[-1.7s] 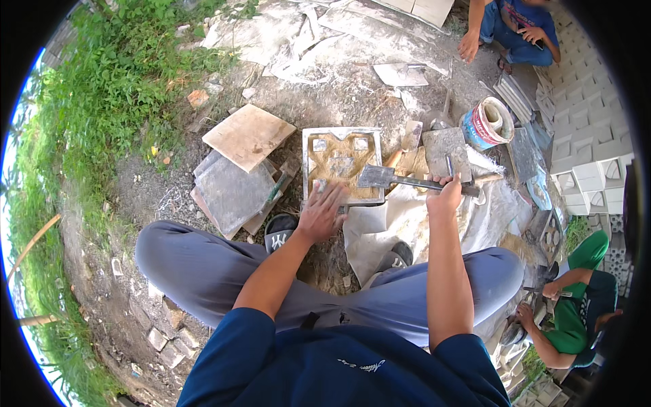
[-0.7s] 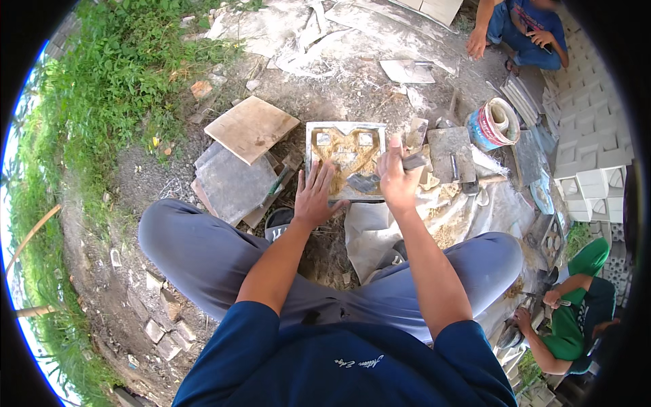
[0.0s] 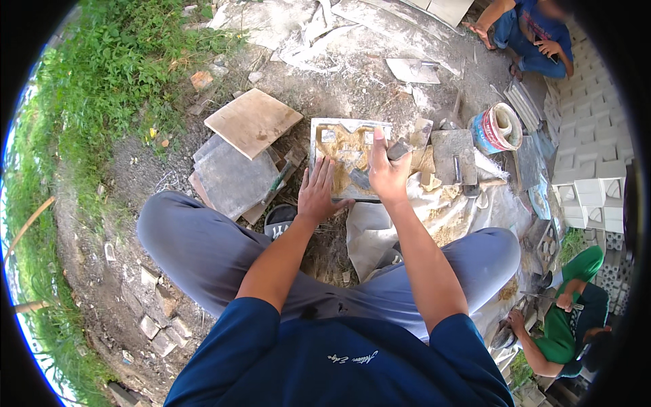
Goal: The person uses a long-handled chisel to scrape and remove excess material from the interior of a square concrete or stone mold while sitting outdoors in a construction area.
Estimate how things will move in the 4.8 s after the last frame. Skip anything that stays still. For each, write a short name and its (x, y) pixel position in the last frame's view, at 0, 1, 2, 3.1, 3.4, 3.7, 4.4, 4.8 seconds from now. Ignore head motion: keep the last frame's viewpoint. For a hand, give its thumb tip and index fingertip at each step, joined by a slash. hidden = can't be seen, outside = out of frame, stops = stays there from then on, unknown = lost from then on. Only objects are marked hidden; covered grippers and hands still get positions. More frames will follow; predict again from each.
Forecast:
long-handled metal chisel: (378, 166) (377, 159) (372, 161) (380, 165) (380, 161) (366, 159) (354, 155) (366, 155)
right hand: (378, 131)/(368, 152) (374, 125)/(375, 153) (364, 131)/(362, 153) (369, 138)/(370, 160) (365, 141)/(361, 154) (355, 138)/(352, 154) (349, 126)/(347, 149) (365, 124)/(358, 142)

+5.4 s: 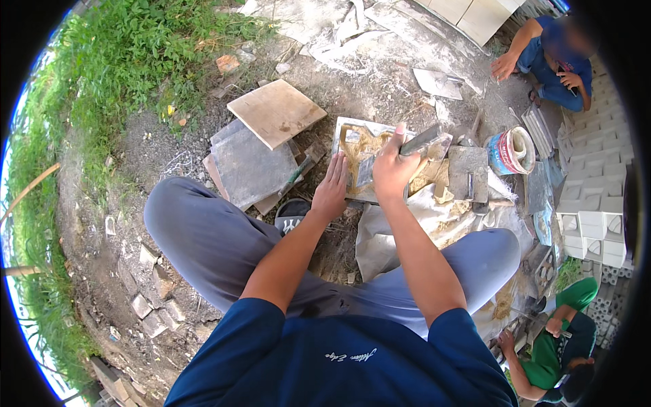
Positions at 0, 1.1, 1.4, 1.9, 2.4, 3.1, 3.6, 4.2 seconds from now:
long-handled metal chisel: (392, 157) (396, 165) (382, 173) (389, 178) (394, 177) (410, 159) (418, 155) (442, 152)
left hand: (342, 195)/(346, 161) (340, 161)/(323, 145) (336, 157)/(327, 147) stops
right hand: (394, 132)/(384, 156) (417, 122)/(412, 154) (384, 143)/(389, 171) (386, 150)/(388, 176) (407, 142)/(404, 171) (421, 120)/(415, 148) (434, 113)/(430, 142) (465, 114)/(447, 131)

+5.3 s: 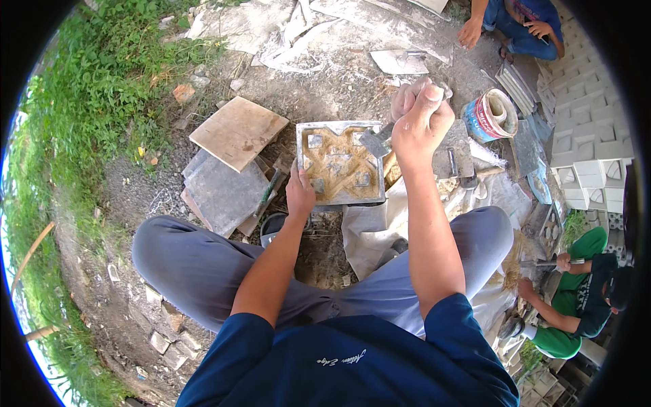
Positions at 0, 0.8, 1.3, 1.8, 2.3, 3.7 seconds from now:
long-handled metal chisel: (392, 129) (364, 123) (361, 124) (362, 127) (367, 126) (371, 133)
right hand: (425, 82)/(407, 107) (366, 88)/(364, 108) (360, 90)/(360, 114) (361, 94)/(363, 118) (355, 95)/(356, 116) (401, 103)/(381, 122)

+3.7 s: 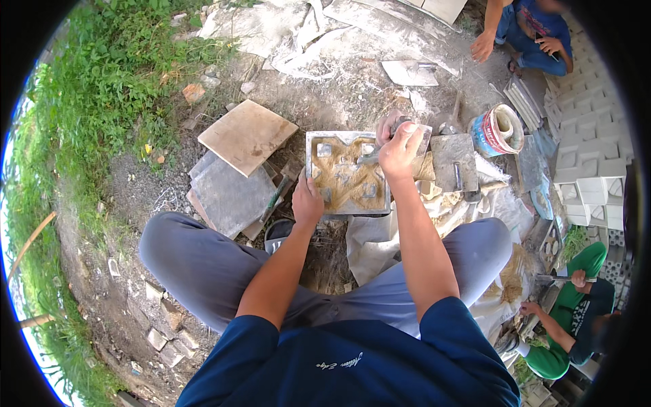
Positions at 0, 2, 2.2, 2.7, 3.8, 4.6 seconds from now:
long-handled metal chisel: (380, 149) (393, 150) (393, 153) (395, 153) (390, 155) (389, 151)
right hand: (412, 121)/(391, 137) (407, 102)/(405, 132) (399, 111)/(400, 138) (413, 106)/(409, 136) (396, 113)/(389, 144) (396, 113)/(390, 141)

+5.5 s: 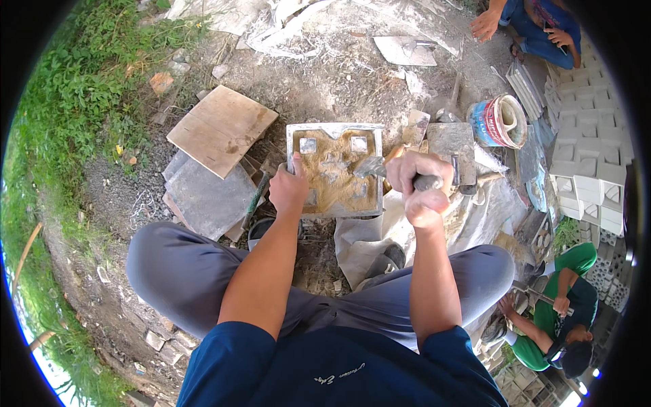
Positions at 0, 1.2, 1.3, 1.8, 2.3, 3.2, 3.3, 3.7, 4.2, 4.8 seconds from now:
long-handled metal chisel: (392, 172) (380, 148) (376, 146) (383, 143) (375, 145) (383, 154) (380, 145) (382, 143) (382, 147) (376, 159)
right hand: (432, 197)/(412, 193) (451, 178)/(418, 191) (435, 167)/(409, 186) (463, 154)/(429, 182) (446, 160)/(416, 181) (441, 152)/(423, 188) (422, 137)/(410, 174) (446, 138)/(425, 177) (435, 133)/(420, 178) (393, 161)/(399, 193)

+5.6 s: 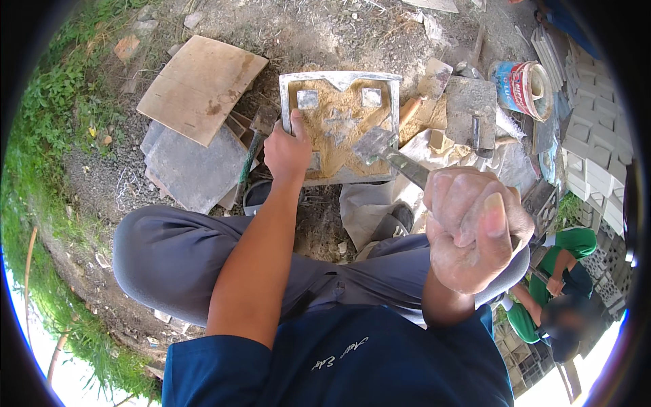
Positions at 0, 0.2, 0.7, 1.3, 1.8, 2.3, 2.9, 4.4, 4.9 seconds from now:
long-handled metal chisel: (418, 174) (404, 169) (400, 207) (375, 213) (366, 197) (367, 192) (357, 202) (371, 243) (381, 228)
right hand: (498, 203)/(466, 240) (471, 203)/(448, 232) (443, 255)/(440, 261) (399, 264)/(425, 260) (409, 234)/(422, 240) (421, 194)/(421, 226) (411, 208)/(408, 241) (457, 294)/(431, 305) (479, 250)/(456, 281)

